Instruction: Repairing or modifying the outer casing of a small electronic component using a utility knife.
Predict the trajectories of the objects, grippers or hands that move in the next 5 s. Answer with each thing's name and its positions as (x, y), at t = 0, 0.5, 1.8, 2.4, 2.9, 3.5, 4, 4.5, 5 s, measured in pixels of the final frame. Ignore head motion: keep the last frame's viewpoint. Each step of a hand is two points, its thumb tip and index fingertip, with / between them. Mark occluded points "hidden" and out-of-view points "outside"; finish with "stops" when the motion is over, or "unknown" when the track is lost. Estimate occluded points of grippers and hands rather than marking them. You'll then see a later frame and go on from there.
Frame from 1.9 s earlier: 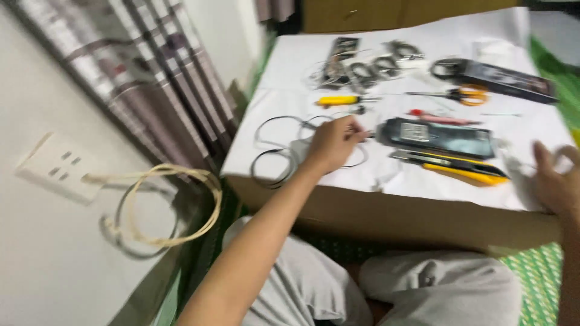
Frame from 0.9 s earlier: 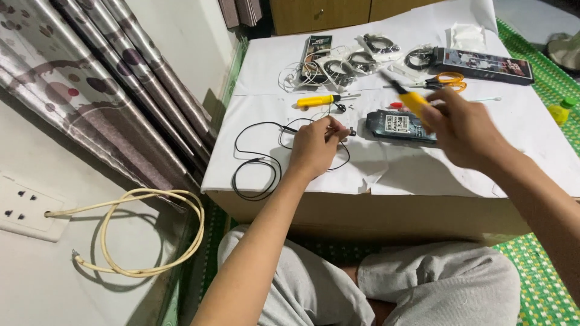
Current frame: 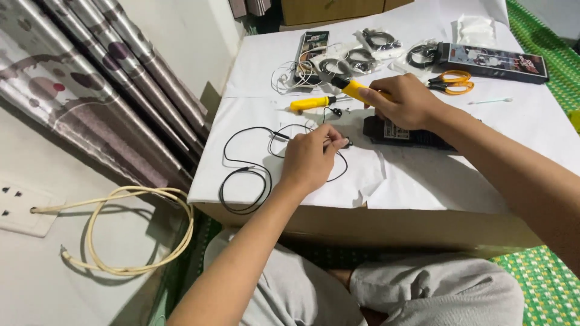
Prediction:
yellow and black utility knife: (356, 91) (381, 71) (402, 81) (393, 73) (410, 129) (415, 144) (416, 134) (409, 128) (407, 124)
black wired earphones: (275, 145) (298, 149) (319, 115) (317, 136) (294, 143) (291, 148) (284, 147) (278, 143) (279, 140)
left hand: (340, 140)/(338, 144) (347, 98)/(344, 95) (359, 90)/(356, 78) (355, 94)/(361, 93) (340, 152)/(346, 145) (341, 151)/(345, 148) (340, 148)/(340, 145) (339, 142)/(335, 143) (337, 140)/(332, 146)
right hand: (366, 90)/(371, 109) (394, 68)/(392, 102) (395, 94)/(402, 96) (383, 92)/(391, 95) (402, 149)/(413, 154) (411, 162)/(425, 167) (404, 152)/(422, 167) (404, 147)/(411, 154) (401, 142)/(411, 147)

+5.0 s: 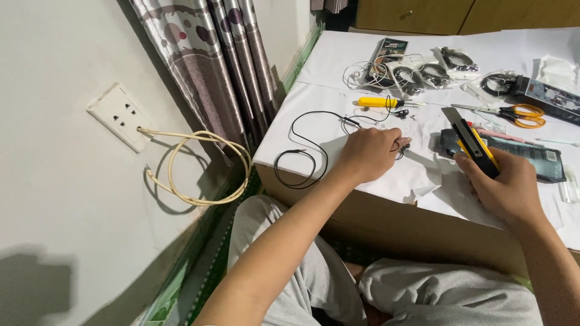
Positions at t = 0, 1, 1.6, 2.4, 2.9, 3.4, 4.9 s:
yellow and black utility knife: (473, 145) (411, 122) (407, 109) (441, 89) (449, 87) (434, 89) (424, 98)
black wired earphones: (341, 129) (344, 131) (353, 126) (364, 121) (354, 129) (354, 124) (362, 96)
left hand: (397, 142)/(390, 148) (392, 134)/(385, 144) (395, 117)/(387, 137) (379, 161)/(387, 150) (322, 164)/(305, 141) (318, 138)/(306, 141) (417, 111)/(398, 132)
right hand: (460, 160)/(468, 169) (404, 147)/(410, 147) (401, 129)/(408, 139) (428, 109)/(423, 119) (433, 104)/(428, 117) (423, 108)/(419, 113) (421, 114)/(419, 128)

